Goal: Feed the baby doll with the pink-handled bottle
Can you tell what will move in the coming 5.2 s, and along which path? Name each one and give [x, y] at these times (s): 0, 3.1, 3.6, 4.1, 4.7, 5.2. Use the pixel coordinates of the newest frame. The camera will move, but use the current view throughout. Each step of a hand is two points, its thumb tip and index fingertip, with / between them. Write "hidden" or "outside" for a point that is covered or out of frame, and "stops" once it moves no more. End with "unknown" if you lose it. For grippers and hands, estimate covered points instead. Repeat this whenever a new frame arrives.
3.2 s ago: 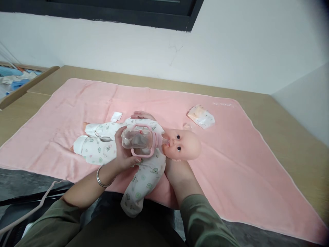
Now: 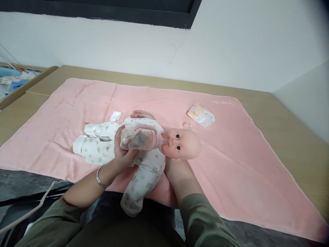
left hand: [137, 144]/[123, 127] [132, 151]/[125, 129] [131, 151]/[123, 131] [134, 155]/[126, 134] [131, 156]/[124, 130] [133, 155]/[125, 130]

